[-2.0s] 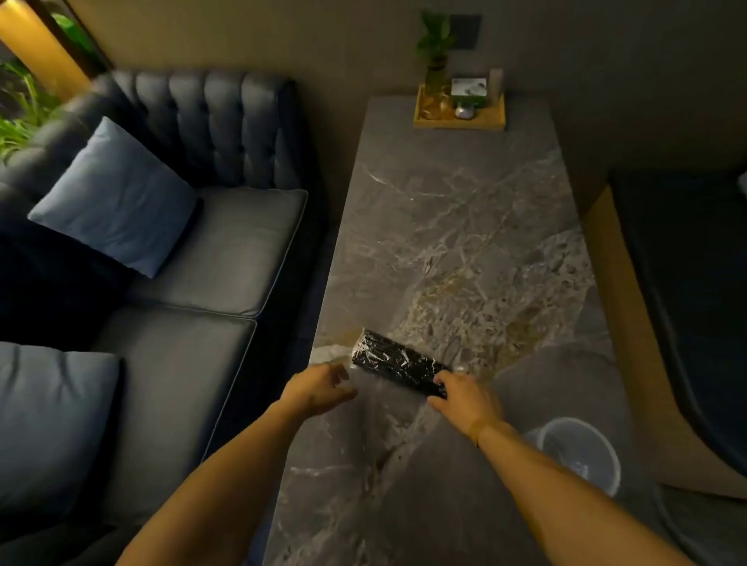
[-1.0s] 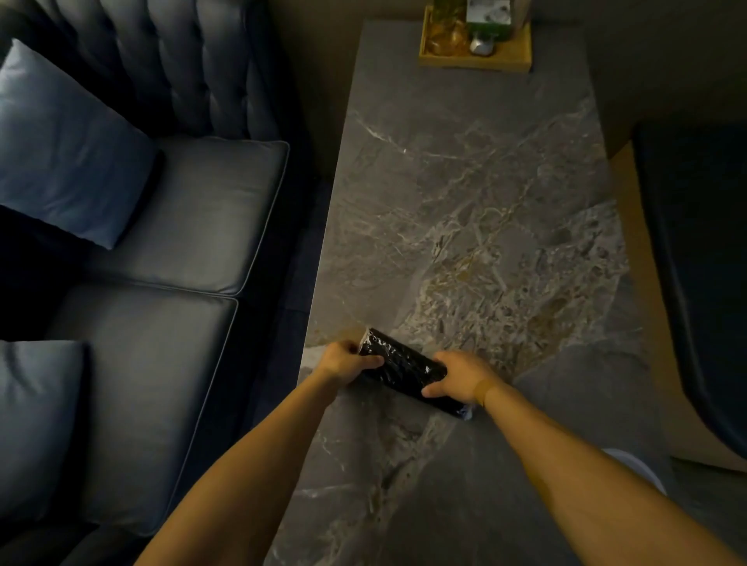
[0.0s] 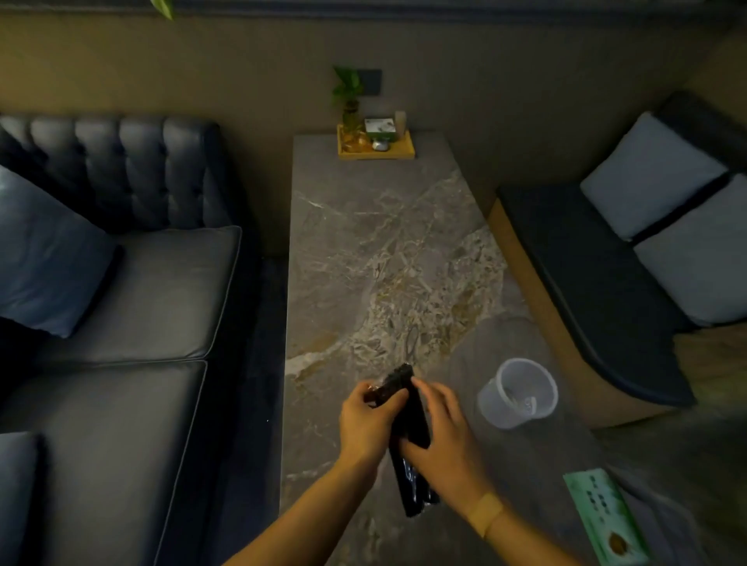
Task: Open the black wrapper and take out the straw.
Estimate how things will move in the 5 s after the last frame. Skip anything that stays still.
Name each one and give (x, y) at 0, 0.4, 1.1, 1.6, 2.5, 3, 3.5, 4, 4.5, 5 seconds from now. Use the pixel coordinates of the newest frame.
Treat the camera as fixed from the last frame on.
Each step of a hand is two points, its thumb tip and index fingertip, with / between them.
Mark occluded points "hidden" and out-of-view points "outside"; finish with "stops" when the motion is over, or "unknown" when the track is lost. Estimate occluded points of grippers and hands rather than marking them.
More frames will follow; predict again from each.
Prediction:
bundle of black straws: (409, 441) (469, 487) (616, 554) (584, 557) (543, 522) (516, 503) (495, 468) (481, 472) (468, 465) (465, 485)
clear plastic wrapper: (409, 441) (466, 474) (602, 527) (576, 539) (519, 477) (498, 465) (481, 445) (475, 447) (489, 437) (495, 451)
left hand: (404, 392)/(395, 393) (477, 431)/(468, 403) (549, 475)/(552, 442) (507, 467)/(519, 448) (453, 398)/(470, 404) (459, 418)/(457, 415) (443, 403)/(441, 403) (466, 423)/(456, 408) (453, 426)/(439, 401) (453, 451)/(456, 418)
right hand: (395, 435)/(412, 376) (451, 427)/(452, 404) (547, 474)/(522, 448) (534, 523)/(497, 452) (512, 505)/(481, 437) (482, 491)/(483, 396) (476, 462)/(476, 445) (488, 414)/(490, 423) (514, 412)/(510, 412) (508, 394)/(496, 390)

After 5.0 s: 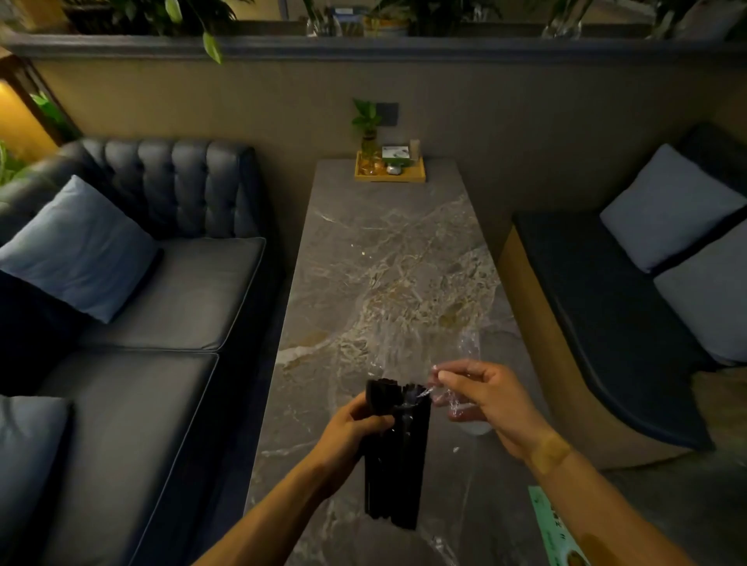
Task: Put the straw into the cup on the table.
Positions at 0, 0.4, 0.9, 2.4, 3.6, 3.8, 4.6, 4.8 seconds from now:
bundle of black straws: (396, 455) (390, 459) (403, 452) (426, 408) (393, 392) (391, 390) (421, 372) (436, 375)
clear plastic wrapper: (424, 426) (414, 428) (426, 421) (454, 382) (419, 377) (423, 373) (446, 353) (455, 352)
left hand: (392, 426)/(400, 398) (384, 503)/(401, 467) (389, 494)/(395, 454) (374, 442)/(366, 427) (339, 355)/(343, 342) (345, 345)/(350, 333) (396, 298)/(404, 291) (409, 294)/(415, 287)
right hand: (441, 376)/(432, 373) (431, 382)/(423, 372) (433, 368)/(439, 335) (514, 302)/(517, 316) (517, 350)/(510, 359) (519, 349)/(511, 358) (529, 360)/(522, 368) (532, 364)/(524, 370)

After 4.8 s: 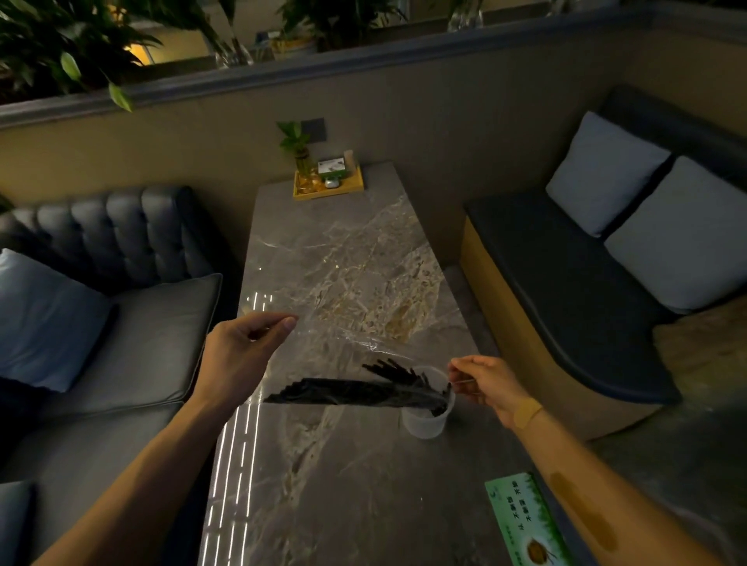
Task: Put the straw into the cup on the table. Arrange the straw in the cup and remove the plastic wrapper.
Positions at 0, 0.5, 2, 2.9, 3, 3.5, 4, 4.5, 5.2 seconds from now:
bundle of black straws: (362, 391) (382, 386) (424, 379) stops
clear plastic wrapper: (362, 368) (372, 352) (386, 316) (294, 351) (278, 377) (263, 489) (277, 516) (285, 475) (285, 475)
left hand: (293, 321)/(297, 313) (328, 294)/(332, 290) (372, 250)/(373, 251) (178, 335)/(186, 336) (166, 380)/(177, 380) (192, 540)/(196, 545) outside (215, 547)/(214, 534) (388, 440)/(376, 408)
right hand: (453, 361)/(446, 369) (460, 365)/(455, 371) (467, 365)/(461, 371) (376, 318)/(374, 313) (348, 322)/(347, 315) (297, 382)/(291, 367) (288, 430)/(291, 394) (348, 497)/(353, 475) (490, 431)/(491, 400)

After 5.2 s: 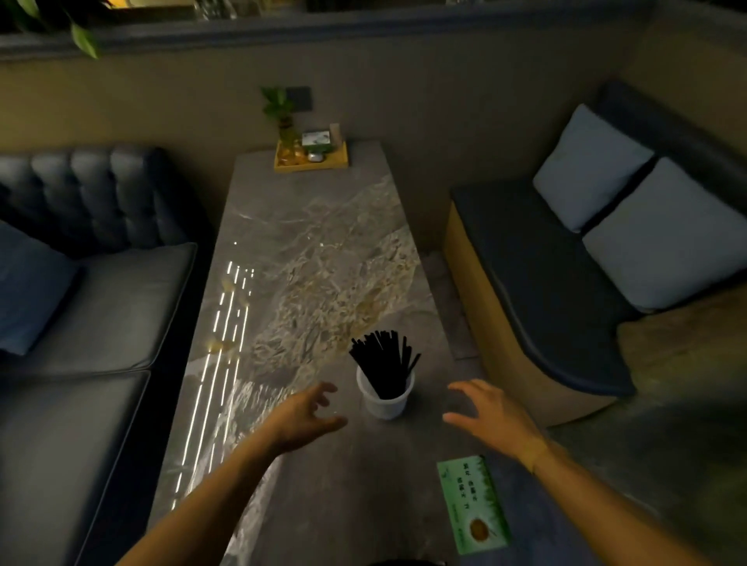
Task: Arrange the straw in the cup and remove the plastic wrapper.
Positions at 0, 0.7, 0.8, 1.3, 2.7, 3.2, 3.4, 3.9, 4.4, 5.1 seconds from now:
bundle of black straws: (385, 363) (386, 362) (384, 361) (379, 362) (384, 376) (371, 370) (366, 370) (364, 374) (370, 374) (374, 375)
left hand: (344, 419)/(336, 387) (375, 366)/(359, 342) (377, 364)/(362, 340) (394, 365)/(381, 335) (371, 345)/(362, 351) (332, 340)/(333, 326) (353, 367)/(344, 345) (382, 381)/(369, 354) (383, 373)/(355, 331) (330, 412)/(322, 396)
right hand: (444, 414)/(449, 385) (389, 379)/(396, 335) (382, 378)/(386, 336) (375, 374)/(380, 350) (368, 393)/(379, 339) (360, 396)/(371, 337) (350, 393)/(365, 343) (360, 389)/(363, 351) (362, 389)/(363, 348) (393, 397)/(401, 355)

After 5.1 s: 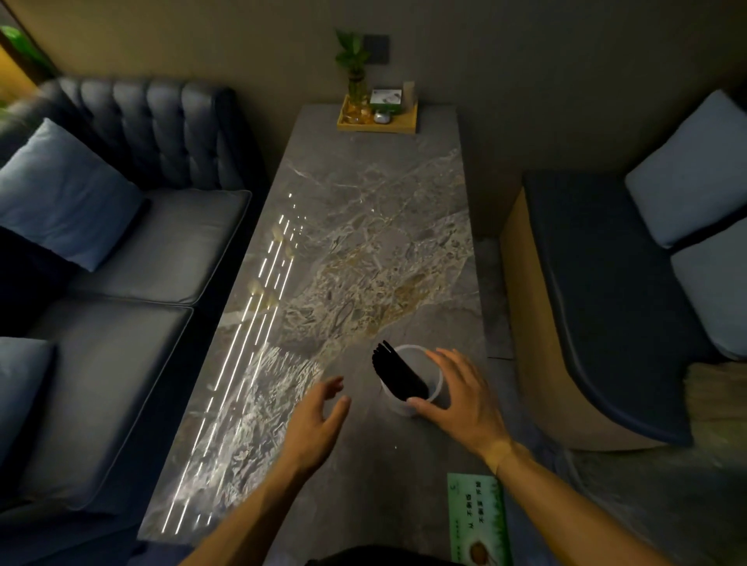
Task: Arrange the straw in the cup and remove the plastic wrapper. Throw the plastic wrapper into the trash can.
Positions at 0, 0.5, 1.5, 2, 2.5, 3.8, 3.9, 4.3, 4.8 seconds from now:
clear plastic wrapper: (257, 434) (257, 434) (257, 434) (255, 435) (260, 430) outside outside outside outside
left hand: (347, 399)/(342, 380) (315, 472)/(315, 459) (203, 448)/(209, 430) (211, 440)/(210, 438) (209, 440)/(204, 437) outside outside outside outside
right hand: (415, 401)/(432, 357) (442, 471)/(445, 456) (268, 466)/(298, 438) (278, 448)/(286, 444) (280, 436)/(285, 433) outside outside outside unknown

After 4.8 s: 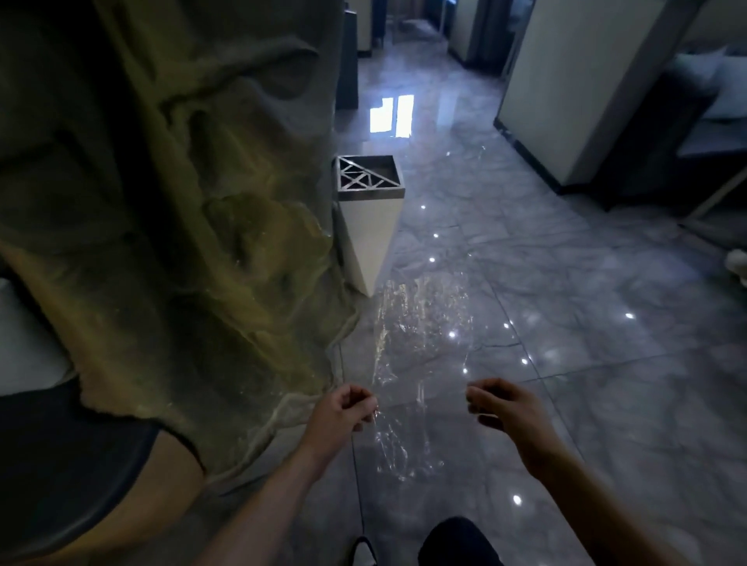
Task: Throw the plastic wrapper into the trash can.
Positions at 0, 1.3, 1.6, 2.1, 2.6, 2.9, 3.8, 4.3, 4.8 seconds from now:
clear plastic wrapper: (421, 376) (523, 193) (506, 169) (501, 140) (486, 118) (451, 124) (415, 138) (405, 139) (399, 146)
left hand: (377, 400)/(376, 400) (491, 203)/(491, 205) (477, 177)/(477, 180) (480, 146)/(479, 148) (472, 131)/(470, 132) (443, 139)/(442, 140) (413, 147)/(414, 146) (404, 157)/(405, 152) (397, 169)/(400, 163)
right hand: (473, 390)/(470, 389) (551, 202)/(550, 203) (532, 175)/(530, 176) (523, 145)/(521, 147) (502, 118)/(500, 119) (464, 120)/(463, 120) (406, 129)/(407, 131) (396, 126)/(391, 129) (400, 129)/(395, 132)

